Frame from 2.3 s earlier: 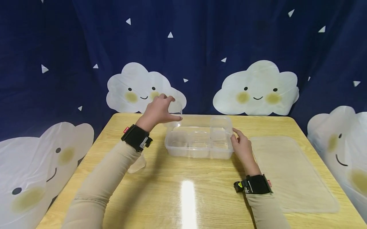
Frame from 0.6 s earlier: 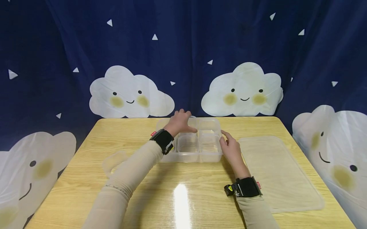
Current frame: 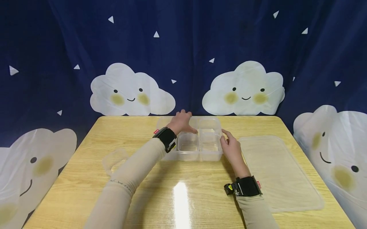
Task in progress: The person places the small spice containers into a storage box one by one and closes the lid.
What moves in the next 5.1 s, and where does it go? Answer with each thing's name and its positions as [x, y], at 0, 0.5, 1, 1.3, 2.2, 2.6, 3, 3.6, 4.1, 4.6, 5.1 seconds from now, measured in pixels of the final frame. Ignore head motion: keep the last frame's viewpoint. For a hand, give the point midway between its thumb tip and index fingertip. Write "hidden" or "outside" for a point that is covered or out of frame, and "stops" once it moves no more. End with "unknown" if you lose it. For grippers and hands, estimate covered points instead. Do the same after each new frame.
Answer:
small clear spice container: [115, 161] [115, 161] [115, 161] [115, 161] [115, 161] [115, 161] [115, 161] [115, 161] [118, 166] stops
left hand: [196, 124] [196, 125] [196, 125] [196, 125] [196, 125] [184, 118] [147, 130] [123, 158] [134, 152] stops

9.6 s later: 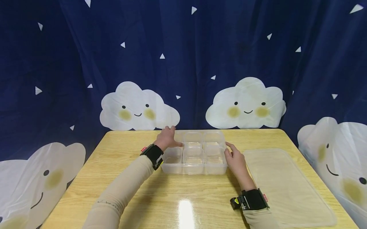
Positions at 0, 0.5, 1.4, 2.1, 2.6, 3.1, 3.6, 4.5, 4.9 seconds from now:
small clear spice container: [193, 141] [193, 141] [187, 137] [184, 134] stops
small clear spice container: [175, 140] [175, 140] [168, 137] [165, 134] stops
clear plastic storage box: [194, 153] [194, 153] [188, 148] [183, 144] stops
translucent plastic lid: [282, 184] [282, 184] [282, 184] [274, 185] [268, 185] [248, 187] [210, 199] [202, 197] [201, 197]
left hand: [180, 137] [178, 141] [165, 150] [177, 160] [215, 211] [217, 220] [173, 202] [163, 196] [159, 193]
right hand: [228, 145] [227, 145] [220, 153] unknown

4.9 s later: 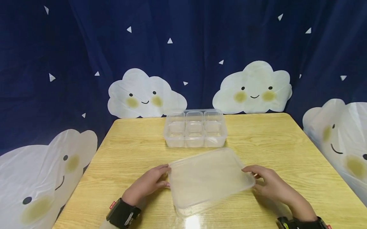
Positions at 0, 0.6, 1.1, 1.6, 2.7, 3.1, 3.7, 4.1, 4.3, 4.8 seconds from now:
translucent plastic lid: [210, 179] [210, 160] [204, 150] [201, 141] [195, 118] [195, 122] stops
left hand: [172, 176] [171, 163] [169, 151] [165, 137] [167, 118] [168, 122] [169, 123] [168, 128] [168, 130] [167, 131]
right hand: [248, 177] [251, 154] [240, 150] [241, 137] [228, 116] [227, 121] [227, 122] [228, 125] [229, 130] [229, 132]

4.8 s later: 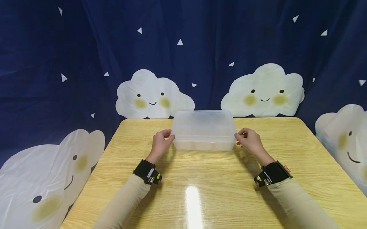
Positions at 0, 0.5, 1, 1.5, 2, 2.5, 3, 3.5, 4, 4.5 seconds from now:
clear plastic storage box: [204, 133] [204, 133] [204, 133] [204, 133] [203, 133] [203, 145] [203, 152] stops
translucent plastic lid: [204, 126] [203, 126] [203, 126] [204, 126] [203, 127] [202, 138] [204, 146] stops
left hand: [175, 133] [174, 133] [174, 133] [174, 133] [174, 132] [171, 144] [169, 150] [170, 151] [171, 144] [177, 128]
right hand: [238, 135] [235, 139] [235, 138] [235, 139] [235, 140] [236, 146] [232, 132] stops

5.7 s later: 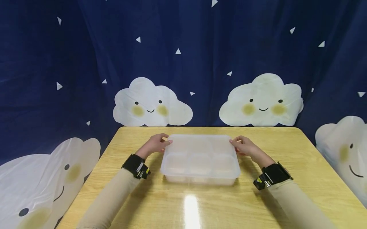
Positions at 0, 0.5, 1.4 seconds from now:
clear plastic storage box: [200, 162] [200, 162] [202, 140]
translucent plastic lid: [200, 155] [200, 155] [202, 134]
left hand: [172, 140] [168, 165] [174, 144]
right hand: [232, 144] [235, 165] [233, 144]

